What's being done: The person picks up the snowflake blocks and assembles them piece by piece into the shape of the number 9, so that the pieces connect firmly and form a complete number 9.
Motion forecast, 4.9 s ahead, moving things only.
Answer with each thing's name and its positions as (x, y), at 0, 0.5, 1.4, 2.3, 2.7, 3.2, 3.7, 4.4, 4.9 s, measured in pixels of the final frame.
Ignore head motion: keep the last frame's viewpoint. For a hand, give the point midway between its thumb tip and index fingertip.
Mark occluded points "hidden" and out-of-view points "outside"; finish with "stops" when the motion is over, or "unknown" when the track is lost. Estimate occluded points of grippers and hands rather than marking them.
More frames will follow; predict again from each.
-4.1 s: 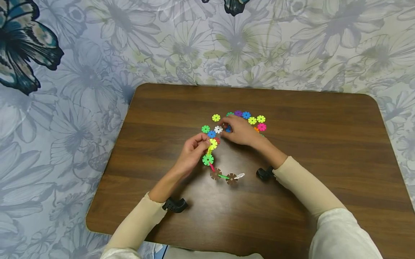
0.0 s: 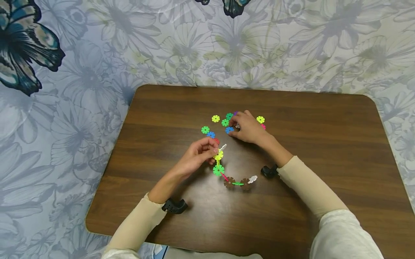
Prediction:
multicolored snowflake block chain: (219, 170) (218, 169) (218, 169) (218, 166) (218, 167) (220, 174) (225, 179) stops
yellow snowflake block: (219, 155) (219, 154) (221, 153) (220, 151) (222, 152) (219, 160) (219, 165) stops
white snowflake block: (223, 147) (223, 146) (226, 147) (225, 146) (226, 146) (223, 153) (221, 156) stops
blue snowflake block: (229, 130) (230, 134) (235, 142) (232, 142) (232, 144) (229, 148) (225, 150) stops
orange snowflake block: (255, 131) (255, 131) (255, 131) (255, 131) (255, 131) (255, 131) (255, 131) (254, 132) (241, 135)
right hand: (224, 130) (225, 131) (229, 139) (227, 139) (227, 141) (224, 143) (244, 127) (249, 132) (238, 134)

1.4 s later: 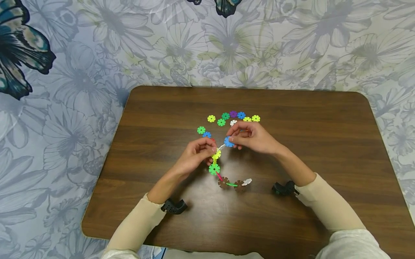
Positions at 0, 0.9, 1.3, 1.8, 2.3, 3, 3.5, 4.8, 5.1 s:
multicolored snowflake block chain: (214, 169) (213, 166) (214, 167) (215, 174) (221, 180) (219, 179) (220, 178) (220, 182) (222, 185)
yellow snowflake block: (217, 153) (216, 152) (217, 152) (214, 160) (214, 165) (213, 165) (212, 164) (214, 167) (215, 171)
white snowflake block: (221, 147) (220, 146) (222, 146) (218, 153) (216, 156) (215, 155) (214, 155) (216, 159) (216, 162)
blue snowflake block: (229, 142) (226, 142) (226, 144) (223, 149) (219, 150) (219, 150) (218, 149) (218, 152) (219, 155)
orange snowflake block: hidden hidden hidden hidden (249, 132) (250, 131) (236, 134) (225, 148) (224, 151)
right hand: (224, 139) (222, 139) (222, 141) (220, 143) (240, 126) (245, 132) (233, 134) (223, 152) (224, 154)

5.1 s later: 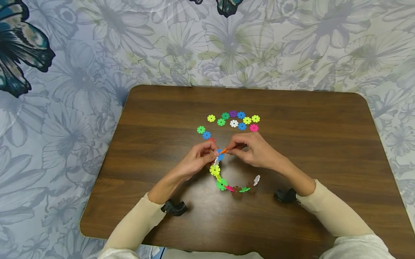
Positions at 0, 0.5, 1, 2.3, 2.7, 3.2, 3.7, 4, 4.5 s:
dark green snowflake block: (255, 139) (255, 139) (255, 139) (247, 136) (236, 142) (232, 147) (232, 148) (233, 150) (233, 146)
left hand: (213, 155) (219, 153) (219, 152) (218, 152) (218, 152) (219, 153) (221, 153) (221, 154) (221, 146)
right hand: (224, 153) (223, 152) (240, 130) (244, 134) (234, 140) (228, 146) (229, 147) (228, 148) (228, 142)

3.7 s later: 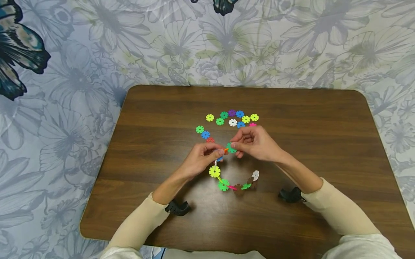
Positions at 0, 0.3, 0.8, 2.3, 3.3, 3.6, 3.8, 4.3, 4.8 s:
multicolored snowflake block chain: (224, 185) (223, 187) (221, 185) (224, 191) (229, 189) (231, 189) (228, 190) (231, 191) (235, 192)
yellow snowflake block: (215, 171) (214, 173) (213, 170) (212, 182) (215, 181) (217, 181) (215, 181) (217, 183) (220, 187)
white snowflake block: (216, 163) (216, 164) (215, 160) (208, 173) (212, 172) (213, 172) (212, 173) (214, 174) (216, 180)
blue snowflake block: (220, 159) (219, 160) (218, 154) (207, 166) (210, 165) (211, 166) (210, 166) (213, 167) (213, 173)
orange snowflake block: (226, 151) (226, 153) (225, 149) (211, 159) (214, 157) (214, 158) (214, 159) (216, 160) (215, 166)
dark green snowflake block: (231, 148) (231, 150) (231, 146) (216, 153) (219, 151) (220, 151) (220, 152) (221, 153) (219, 161)
blue snowflake block: (241, 124) (241, 124) (241, 124) (238, 129) (226, 147) (225, 149) (224, 150) (225, 152) (225, 154)
left hand: (220, 152) (220, 153) (220, 146) (209, 153) (211, 150) (211, 151) (212, 151) (214, 153) (218, 155)
right hand: (228, 146) (227, 148) (227, 142) (233, 128) (224, 148) (223, 151) (223, 152) stops

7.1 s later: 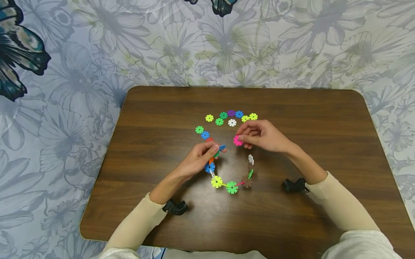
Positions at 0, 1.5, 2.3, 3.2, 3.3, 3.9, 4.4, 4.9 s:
multicolored snowflake block chain: (232, 187) (241, 188) (231, 190) (236, 184) stops
yellow snowflake block: (217, 182) (228, 189) (216, 191) (222, 185) stops
white snowflake block: (213, 173) (222, 185) (211, 186) (217, 181) (217, 183) (214, 182) stops
blue snowflake block: (210, 168) (218, 180) (207, 181) (212, 176) stops
orange snowflake block: (211, 160) (218, 173) (206, 174) (211, 170) stops
dark green snowflake block: (217, 155) (219, 166) (207, 167) (212, 163) (212, 164) (210, 162) stops
blue snowflake block: (222, 148) hidden (212, 162) (216, 159) (217, 159) (216, 156) stops
pink snowflake block: (238, 140) (231, 154) (217, 156) (222, 153) (224, 153) (222, 151) stops
white snowflake block: (232, 123) (232, 123) (232, 123) (234, 138) (234, 142) (231, 147) (229, 147) (227, 148)
left hand: (216, 149) (222, 156) (212, 157) (216, 153) (217, 153) (216, 150) stops
right hand: (234, 138) (224, 150) (226, 123) (230, 138) (231, 142) (230, 150) stops

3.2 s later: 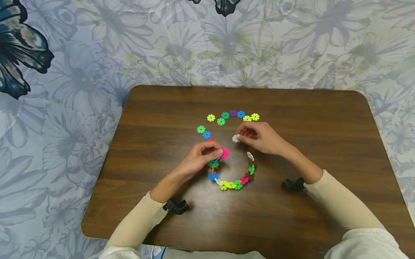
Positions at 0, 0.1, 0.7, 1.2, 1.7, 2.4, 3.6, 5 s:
multicolored snowflake block chain: (237, 185) (238, 188) (236, 189) (237, 186) (236, 186) (236, 187) (238, 177) (245, 185)
yellow snowflake block: (224, 185) (224, 188) (222, 189) (224, 186) (222, 187) (223, 190) (226, 187) (230, 194)
white snowflake block: (218, 181) (218, 183) (216, 183) (217, 181) (216, 180) (216, 187) (216, 187) (221, 192)
blue snowflake block: (213, 176) (214, 178) (211, 178) (213, 176) (212, 176) (210, 183) (209, 185) (214, 188)
orange snowflake block: (213, 170) (214, 171) (212, 170) (213, 168) (212, 169) (210, 176) (203, 179) (210, 180)
dark green snowflake block: (213, 163) (214, 164) (212, 162) (212, 161) (212, 161) (209, 169) (199, 172) (207, 173)
blue snowflake block: (217, 159) (218, 159) (217, 156) (217, 153) (217, 154) hidden (198, 165) (208, 167)
pink snowflake block: (224, 153) (225, 153) (224, 151) (223, 148) (223, 149) (215, 152) (203, 158) (213, 160)
white snowflake block: (236, 138) (236, 142) (233, 147) (230, 147) (229, 148) (226, 152) (204, 149) (218, 151)
red snowflake block: (212, 140) (212, 140) (212, 140) (212, 140) (212, 140) (212, 140) (211, 140) (223, 147)
left hand: (218, 153) (219, 153) (217, 151) (216, 148) (216, 148) (220, 153) (200, 152) (212, 155)
right hand: (232, 138) (233, 142) (231, 150) (230, 150) (228, 151) (222, 157) (207, 140) (218, 144)

